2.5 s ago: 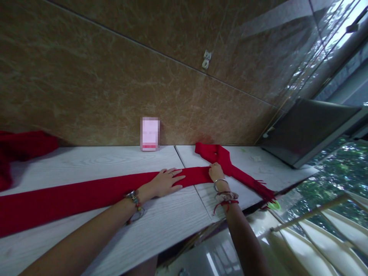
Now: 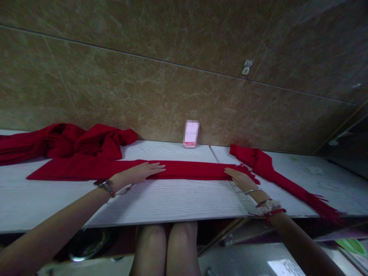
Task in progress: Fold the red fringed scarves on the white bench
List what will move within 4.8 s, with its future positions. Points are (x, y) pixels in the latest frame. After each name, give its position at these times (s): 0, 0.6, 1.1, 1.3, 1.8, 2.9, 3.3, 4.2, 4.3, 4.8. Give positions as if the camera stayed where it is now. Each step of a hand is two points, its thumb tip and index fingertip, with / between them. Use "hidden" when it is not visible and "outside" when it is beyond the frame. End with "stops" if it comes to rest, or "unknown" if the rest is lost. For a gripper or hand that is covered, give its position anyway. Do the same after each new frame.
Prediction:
red fringed scarf: (151, 170) (153, 170) (152, 169) (152, 169) (151, 170) (158, 170) (145, 171) (157, 170) (156, 170) (151, 175)
left hand: (145, 173)/(167, 172) (144, 168)/(164, 167) (143, 174)/(163, 174) (143, 174)/(163, 175) (159, 174)/(167, 173) (195, 184)/(203, 179) (193, 185)/(197, 175) (83, 180)/(90, 168) (76, 179)/(76, 160) (40, 184)/(50, 176)

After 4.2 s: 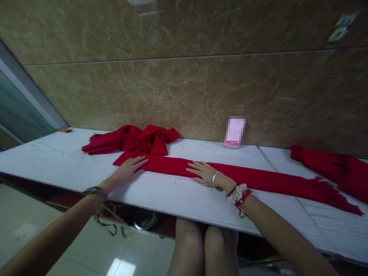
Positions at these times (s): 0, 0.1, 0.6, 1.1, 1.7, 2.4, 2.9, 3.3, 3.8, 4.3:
red fringed scarf: (198, 169) (197, 168) (193, 173) (193, 174) (192, 173) (191, 173) (189, 173) (188, 172) (189, 171) (198, 173)
left hand: (143, 170)/(147, 160) (139, 168)/(138, 154) (121, 169)/(125, 163) (115, 164)/(120, 148) (106, 165)/(114, 160) (109, 166)/(118, 161) (120, 165)/(125, 160) (124, 165)/(129, 157) (145, 178)/(152, 167) (161, 177)/(166, 165)

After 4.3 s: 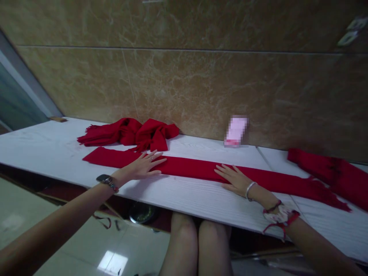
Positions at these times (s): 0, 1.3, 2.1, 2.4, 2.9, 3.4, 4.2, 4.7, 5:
red fringed scarf: (198, 169) (187, 168) (175, 167) (169, 166) (168, 166) (167, 165) (274, 132) (178, 158) (182, 160)
left hand: (161, 172)/(166, 160) (216, 180)/(220, 173) (230, 156)/(231, 153) (233, 167)/(226, 169) (218, 171)/(221, 162) (179, 148)/(178, 147) (227, 112)/(231, 112) (152, 134)/(151, 133) (190, 160)/(192, 153)
right hand: (220, 185)/(213, 172) (291, 178)/(278, 173) (251, 169)/(246, 164) (238, 189)/(230, 180) (237, 163)/(229, 157) (187, 163)/(182, 151) (300, 115)/(293, 120) (246, 170)/(242, 161) (251, 168)/(251, 169)

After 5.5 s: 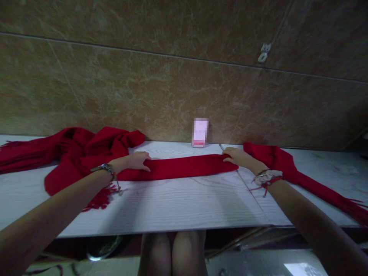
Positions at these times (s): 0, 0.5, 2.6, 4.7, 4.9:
red fringed scarf: (149, 169) (149, 168) (160, 172) stops
left hand: (150, 171)/(150, 163) (169, 167)/(175, 160) (36, 170)/(51, 175) (65, 160)/(70, 161) (99, 162)/(102, 157)
right hand: (223, 161)/(221, 159) (227, 160)/(228, 157) (213, 170)/(200, 169) (222, 161)/(222, 163) (222, 161)/(222, 163)

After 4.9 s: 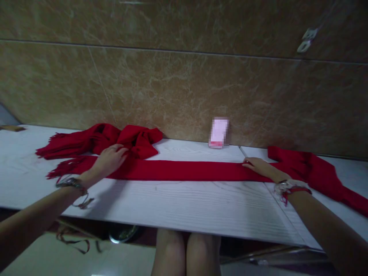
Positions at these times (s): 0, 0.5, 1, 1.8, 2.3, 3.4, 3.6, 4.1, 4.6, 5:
red fringed scarf: (175, 170) (173, 169) (171, 169) (171, 168) (170, 165) (188, 163) (186, 161) (198, 163) stops
left hand: (123, 155)/(126, 151) (188, 185)/(193, 174) (219, 184)/(223, 176) (216, 165)/(218, 162) (204, 168)/(205, 158) (145, 171)/(150, 162) (141, 167)/(148, 159) (120, 168)/(128, 161) (113, 169)/(123, 165) (120, 160)/(124, 152)
right hand: (242, 164)/(242, 167) (260, 170)/(257, 169) (267, 166)/(263, 166) (236, 179)/(226, 172) (225, 175)/(218, 168) (210, 172)/(205, 162) (210, 174)/(206, 163) (172, 172)/(169, 162) (149, 171)/(148, 162) (150, 172)/(149, 162)

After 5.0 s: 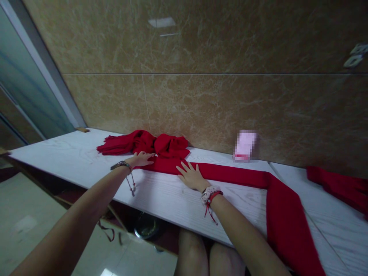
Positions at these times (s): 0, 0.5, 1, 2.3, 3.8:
red fringed scarf: (224, 173) (224, 173) (226, 173) (227, 175) (245, 178)

